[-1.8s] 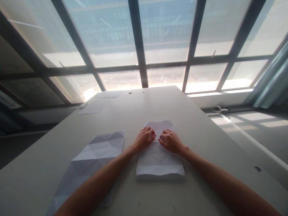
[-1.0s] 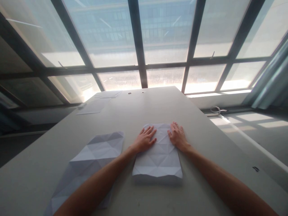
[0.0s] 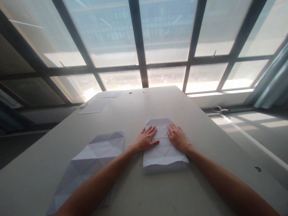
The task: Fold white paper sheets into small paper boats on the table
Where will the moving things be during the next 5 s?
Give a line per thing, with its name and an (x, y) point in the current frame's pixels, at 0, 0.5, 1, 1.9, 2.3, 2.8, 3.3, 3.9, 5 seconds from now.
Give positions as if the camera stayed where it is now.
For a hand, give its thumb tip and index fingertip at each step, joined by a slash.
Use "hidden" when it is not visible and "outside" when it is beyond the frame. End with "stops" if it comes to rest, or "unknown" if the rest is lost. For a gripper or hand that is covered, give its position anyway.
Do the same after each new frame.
creased white paper sheet: (162, 140) (162, 140) (162, 139) (161, 138) (161, 136) (159, 134) (160, 129) (160, 133) (160, 140)
left hand: (159, 142)/(158, 129) (159, 142)/(158, 129) (159, 141)/(158, 130) (158, 141)/(158, 129) (155, 136)/(157, 134) (146, 124)/(146, 125) (150, 126)/(143, 117) (144, 125)/(143, 121) (161, 141)/(163, 130)
right hand: (168, 132)/(167, 126) (168, 131)/(167, 126) (161, 141)/(160, 131) (162, 142)/(162, 129) (166, 135)/(164, 135) (169, 128)/(168, 126) (172, 126)/(172, 125) (172, 126)/(171, 124) (161, 139)/(159, 130)

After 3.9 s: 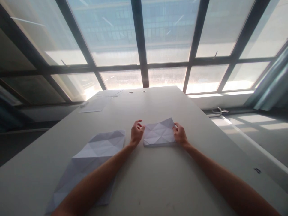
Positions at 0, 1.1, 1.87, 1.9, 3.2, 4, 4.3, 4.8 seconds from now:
creased white paper sheet: (160, 133) (160, 140) stops
left hand: (144, 125)/(143, 121) (161, 141)/(163, 130) (160, 140)/(161, 131) (160, 140)/(161, 131) (158, 138)/(160, 131) (162, 142)/(164, 131) stops
right hand: (173, 126)/(171, 125) (161, 139)/(160, 130) (163, 135)/(165, 127) (164, 134)/(166, 126) (164, 135)/(166, 127) (161, 139)/(160, 130) (161, 139)/(161, 129) (162, 137)/(163, 128)

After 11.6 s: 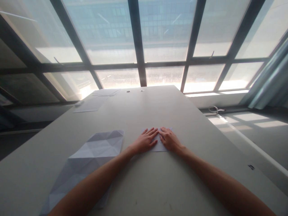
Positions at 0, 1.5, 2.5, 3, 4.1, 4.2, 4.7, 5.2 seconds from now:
right hand: (161, 136)/(158, 130) (163, 134)/(165, 126) (163, 134)/(165, 126) (159, 139)/(158, 129) (159, 136)/(160, 127) (161, 135)/(162, 126) (164, 132)/(164, 123) (159, 139)/(156, 129)

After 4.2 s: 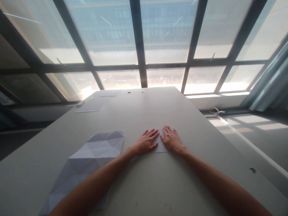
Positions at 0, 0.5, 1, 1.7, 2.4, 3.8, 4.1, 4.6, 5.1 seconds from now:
left hand: (158, 144)/(161, 133) (158, 144)/(161, 133) (159, 143)/(161, 131) (155, 137)/(149, 127) (159, 144)/(160, 131) (159, 142)/(159, 131) stops
right hand: (161, 136)/(163, 127) (165, 133)/(165, 124) (159, 140)/(156, 130) (163, 135)/(166, 126) (160, 139)/(158, 130) (160, 139)/(157, 129) (159, 139)/(159, 129) (165, 134)/(166, 126) (165, 134)/(166, 126)

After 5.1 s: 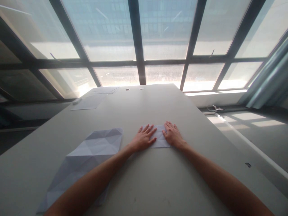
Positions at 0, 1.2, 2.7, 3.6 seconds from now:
right hand: (163, 131)/(165, 123) (156, 138)/(155, 128) (158, 138)/(157, 128) (160, 134)/(160, 126)

